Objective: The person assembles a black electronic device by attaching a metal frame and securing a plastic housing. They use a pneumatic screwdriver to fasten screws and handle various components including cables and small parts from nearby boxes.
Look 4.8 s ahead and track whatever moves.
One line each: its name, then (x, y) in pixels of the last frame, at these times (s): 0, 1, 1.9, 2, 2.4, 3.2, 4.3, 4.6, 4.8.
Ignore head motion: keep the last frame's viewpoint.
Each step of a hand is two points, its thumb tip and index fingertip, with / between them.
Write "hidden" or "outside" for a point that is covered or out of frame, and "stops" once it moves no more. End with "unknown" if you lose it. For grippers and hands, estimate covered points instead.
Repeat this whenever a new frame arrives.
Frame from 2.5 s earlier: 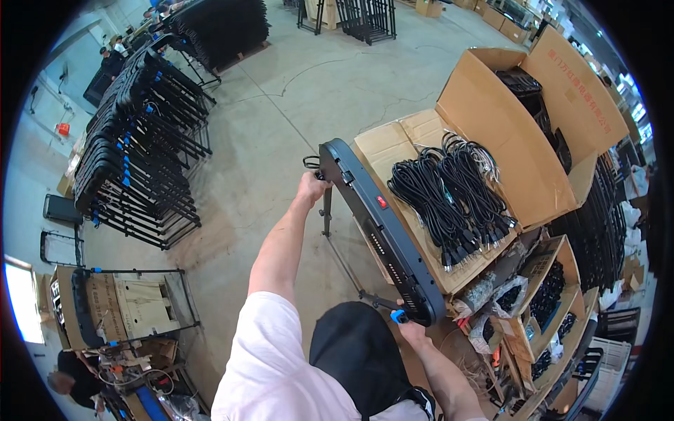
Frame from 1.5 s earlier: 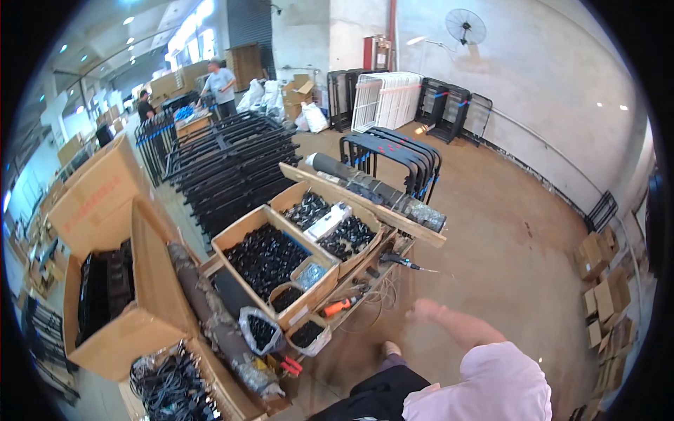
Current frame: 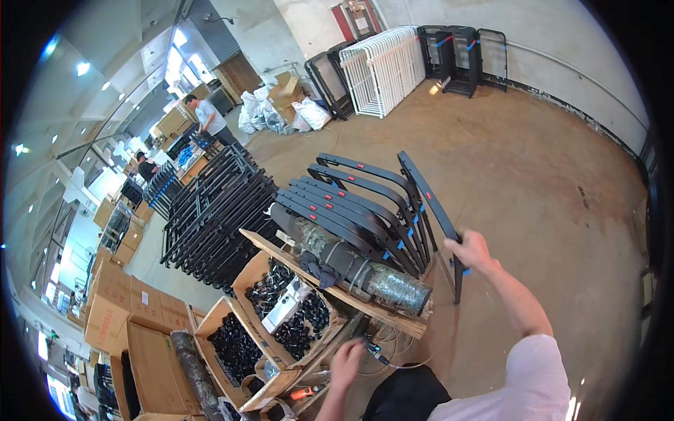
black metal frame with blue tape: (437, 219) (427, 291) (262, 369) (264, 368) (295, 356) stops
black pneumatic screwdriver with air hose: (373, 348) (373, 348) (373, 348) (373, 348) (374, 344) (379, 349) (400, 290) stops
left hand: (361, 346)/(361, 341) (330, 413)/(330, 411) outside outside outside (250, 377)/(253, 373) (385, 277)/(393, 281) stops
right hand: (448, 242)/(456, 242) (471, 351)/(456, 359) (353, 330)/(355, 331) (355, 329)/(357, 331) (369, 347)/(370, 347) (371, 358)/(379, 351) (384, 303)/(403, 307) (383, 305)/(399, 308) (382, 307)/(398, 313)

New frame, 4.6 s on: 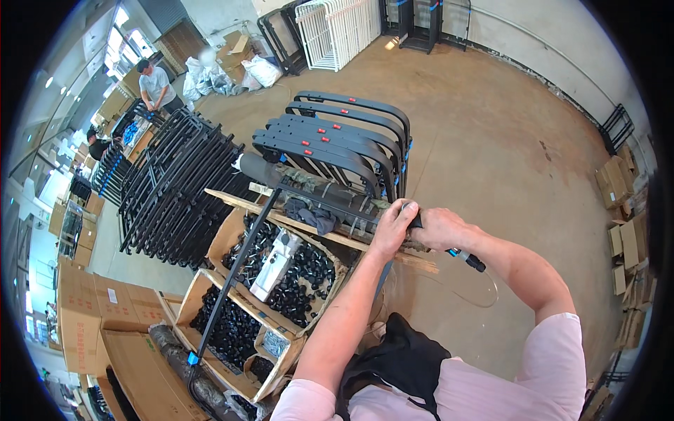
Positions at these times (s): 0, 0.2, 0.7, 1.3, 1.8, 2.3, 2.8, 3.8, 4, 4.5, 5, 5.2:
black pneumatic screwdriver with air hose: (418, 221) (415, 222) (423, 215) (325, 186) (268, 163) (268, 166) (279, 163) (207, 266) (206, 268) (209, 272) stops
left hand: (413, 206)/(418, 210) (411, 207)/(416, 210) (421, 201)/(423, 205) (310, 169)/(319, 174) (252, 151)/(261, 153) (251, 154)/(260, 156) (253, 154)/(262, 155) (186, 262)/(194, 261) (186, 264)/(194, 263) (187, 271)/(195, 268) stops
right hand: (414, 234)/(428, 236) (413, 237)/(427, 242) (427, 237)/(432, 236) (320, 202)/(333, 201) (264, 172)/(275, 172) (266, 175)/(278, 177) (273, 177)/(275, 177) (203, 284)/(214, 280) (203, 286)/(214, 282) (205, 288)/(218, 283) (215, 286)/(221, 283) (213, 287)/(218, 285)

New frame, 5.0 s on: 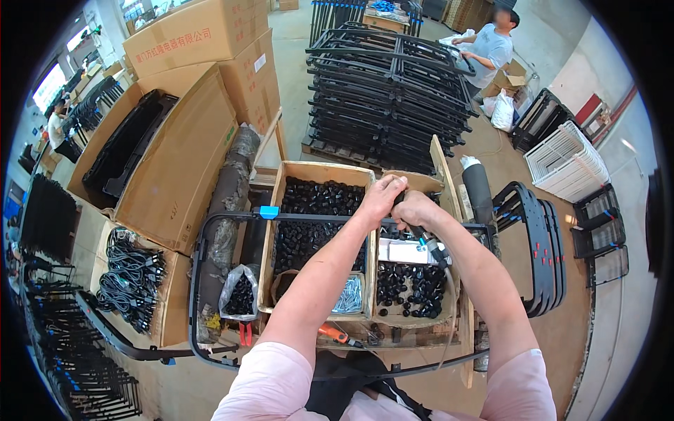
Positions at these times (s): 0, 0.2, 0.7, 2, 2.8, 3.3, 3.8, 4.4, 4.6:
black pneumatic screwdriver with air hose: (400, 200) (401, 200) (426, 211) (401, 391) (413, 385) (339, 356) (273, 273) (273, 264) (273, 264)
left hand: (404, 179)/(407, 187) (404, 178)/(408, 185) (432, 193)/(433, 200) (411, 391)/(412, 386) (425, 387)/(426, 381) (325, 327)/(322, 327) (270, 254)/(266, 264) (270, 246)/(265, 254) (270, 245)/(265, 253)
right hand: (395, 216)/(399, 221) (396, 216)/(400, 220) (418, 232)/(425, 235) (395, 403)/(406, 391) (407, 398)/(412, 384) (344, 374)/(353, 344) (276, 292)/(275, 261) (272, 283)/(278, 253) (272, 282)/(279, 252)

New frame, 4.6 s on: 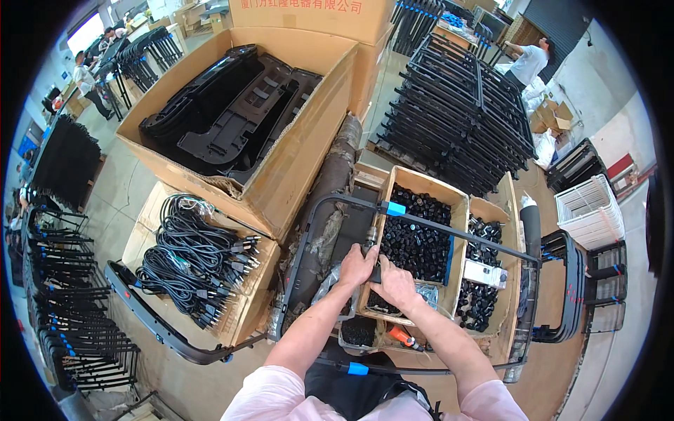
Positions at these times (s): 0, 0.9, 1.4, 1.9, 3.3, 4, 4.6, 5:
black pneumatic screwdriver with air hose: (374, 266) (377, 259) (375, 263) (383, 272) (388, 264) (388, 260) (389, 265) (388, 280)
left hand: (376, 247)/(361, 253) (379, 241)/(360, 242) (378, 245)/(359, 246) (385, 255)/(365, 255) (392, 250)/(372, 246) (393, 247)/(372, 243) (394, 253)/(372, 247) (392, 267)/(370, 262)
right hand: (371, 285)/(384, 256) (371, 277)/(379, 254) (369, 282)/(377, 259) (378, 289)/(389, 264) (386, 282)/(398, 255) (386, 280)/(392, 259) (385, 286)/(392, 264) (387, 302)/(392, 277)

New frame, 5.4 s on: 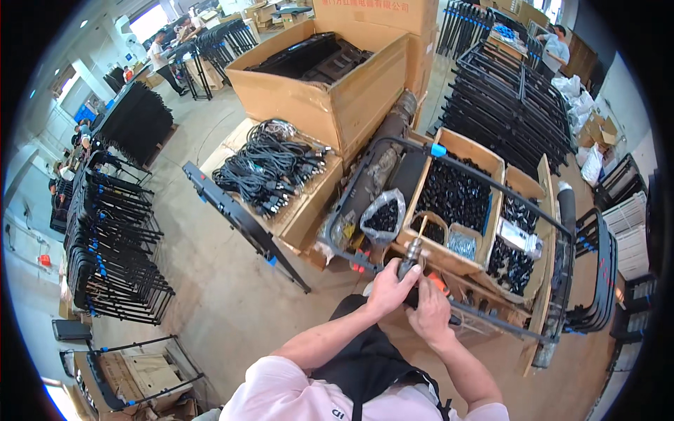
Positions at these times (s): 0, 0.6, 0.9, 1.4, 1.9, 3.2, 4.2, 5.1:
black pneumatic screwdriver with air hose: (410, 276) (366, 317) (365, 315) (367, 310) (366, 310) (374, 318) (376, 317) (443, 352)
left hand: (416, 269)/(405, 270) (370, 308)/(365, 314) (369, 305)/(362, 312) (373, 302)/(364, 306) (372, 301)/(363, 305) (382, 310)/(373, 317) (384, 309)/(374, 311) (440, 328)/(439, 325)
right hand: (409, 307)/(419, 276) (363, 344)/(376, 319) (360, 343)/(374, 318) (362, 338)/(380, 310) (359, 336)/(370, 321) (368, 344)/(386, 321) (373, 343)/(382, 325) (436, 366)/(454, 356)

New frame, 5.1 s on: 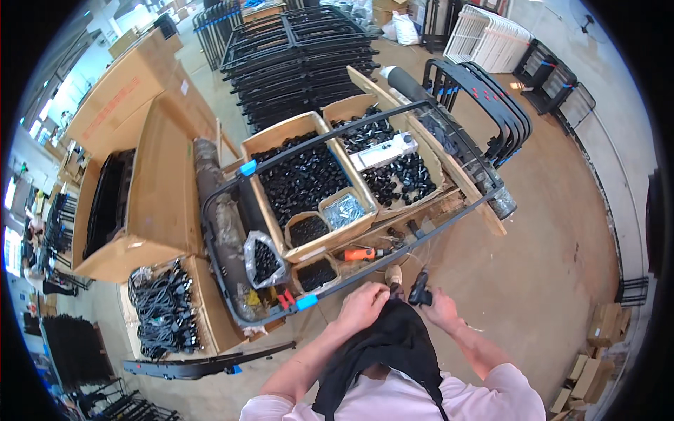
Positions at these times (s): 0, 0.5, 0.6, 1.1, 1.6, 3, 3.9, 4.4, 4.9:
black pneumatic screwdriver with air hose: (420, 290) (434, 216) (434, 214) hidden hidden (441, 217) stops
small black threaded knob: hidden hidden (385, 195) (390, 149) (409, 99) (419, 104) stops
small black threaded knob: hidden hidden hidden hidden (412, 192) (494, 198) (498, 197) stops
left hand: (386, 295)/(384, 291) (390, 206)/(388, 199) (392, 207)/(389, 201) (395, 149)/(394, 146) (412, 100)/(410, 95) (420, 105)/(423, 100) stops
right hand: (425, 308)/(430, 287) (436, 240)/(438, 221) (437, 239)/(438, 222) (410, 189)/(410, 191) (416, 195)/(411, 193) (494, 203)/(493, 195) (497, 202)/(500, 197) (497, 200)/(501, 196) (494, 193)/(501, 197)

